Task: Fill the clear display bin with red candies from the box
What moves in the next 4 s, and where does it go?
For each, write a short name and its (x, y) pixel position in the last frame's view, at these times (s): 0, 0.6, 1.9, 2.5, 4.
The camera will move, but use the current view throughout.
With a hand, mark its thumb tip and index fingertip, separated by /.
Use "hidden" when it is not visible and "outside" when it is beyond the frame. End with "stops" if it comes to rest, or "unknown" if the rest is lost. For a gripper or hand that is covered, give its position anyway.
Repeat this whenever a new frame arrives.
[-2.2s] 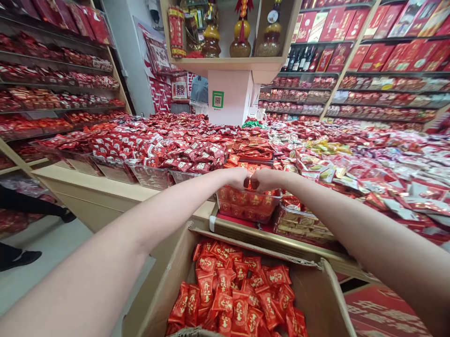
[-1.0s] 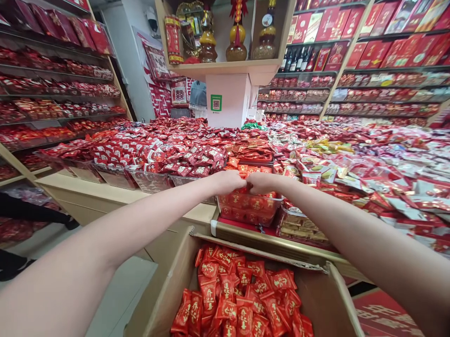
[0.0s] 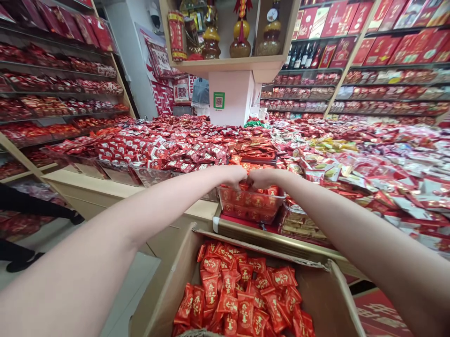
left hand: (237, 189)/(238, 188) (240, 192)/(237, 188) (245, 194)/(249, 191) (254, 192)/(259, 194) (245, 190)/(246, 188)
right hand: (253, 191)/(250, 191) (253, 190)/(249, 190) (267, 193)/(265, 192) (274, 192)/(271, 189) (260, 190)/(257, 189)

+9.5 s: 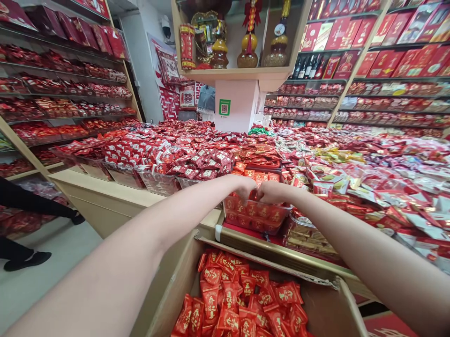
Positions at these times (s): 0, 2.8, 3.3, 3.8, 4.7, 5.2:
left hand: (243, 209)/(254, 200) (259, 203)/(260, 201) (254, 202)/(258, 201) (252, 199)/(256, 199) (240, 199)/(242, 197) (256, 198)/(258, 198)
right hand: (263, 202)/(258, 204) (272, 204)/(268, 202) (272, 201)/(265, 200) (268, 203)/(265, 202) (258, 199)/(255, 199) (269, 202)/(266, 202)

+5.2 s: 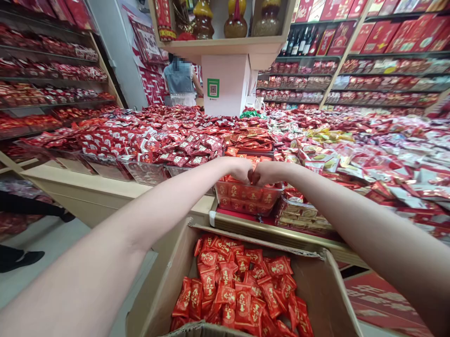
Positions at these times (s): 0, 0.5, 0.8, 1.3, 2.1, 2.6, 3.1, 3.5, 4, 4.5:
left hand: (247, 183)/(250, 183) (243, 185)/(247, 186) (243, 185)/(245, 186) (246, 184)/(244, 184) (238, 186)/(239, 182) (236, 186)/(235, 182) (237, 186)/(238, 185) (241, 186)/(242, 186) (240, 186)/(241, 185) (241, 183)/(243, 182)

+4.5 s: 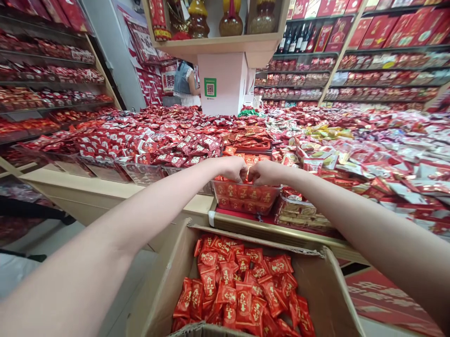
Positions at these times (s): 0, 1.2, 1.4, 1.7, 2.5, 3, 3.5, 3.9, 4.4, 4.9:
red candy packet with gold lettering: hidden hidden hidden hidden hidden (239, 259) (199, 229) (192, 237) (194, 237) (208, 168)
left hand: (239, 183)/(241, 181) (231, 182)/(238, 180) (232, 185)/(237, 182) (233, 181)/(239, 178) (217, 264)/(224, 250) (238, 278)/(244, 250) (203, 241)/(206, 224) (196, 245)/(199, 232) (197, 245)/(200, 232) (212, 176)/(209, 165)
right hand: (257, 184)/(249, 182) (257, 183)/(253, 184) (257, 183)/(253, 185) (257, 181)/(254, 183) (256, 265)/(258, 247) (251, 268)/(241, 260) (236, 177)/(234, 174) (222, 170)/(230, 164) (234, 171)/(235, 164) (246, 175)/(242, 171)

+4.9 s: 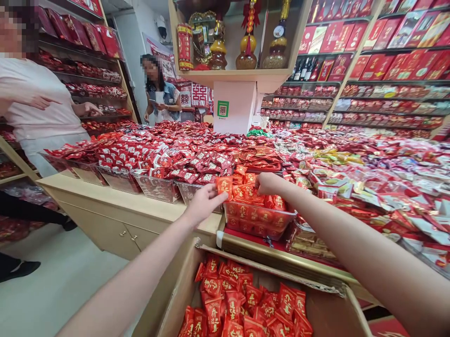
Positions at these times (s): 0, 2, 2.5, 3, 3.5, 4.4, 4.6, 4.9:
small bunch of red candy packets: hidden hidden hidden hidden hidden (243, 299) (249, 291) (263, 279)
left hand: (229, 195)/(225, 184) (237, 184)/(243, 175) (241, 182)/(243, 172) (242, 182)/(239, 176) (240, 180)/(238, 179) (240, 304)/(248, 303) (255, 300)/(259, 277) (268, 282)/(266, 271)
right hand: (260, 195)/(256, 190) (254, 182)/(254, 177) (256, 182)/(255, 177) (259, 183)/(258, 181) (268, 185)/(268, 185) (283, 316)/(272, 316) (281, 297)/(276, 296) (276, 283)/(267, 277)

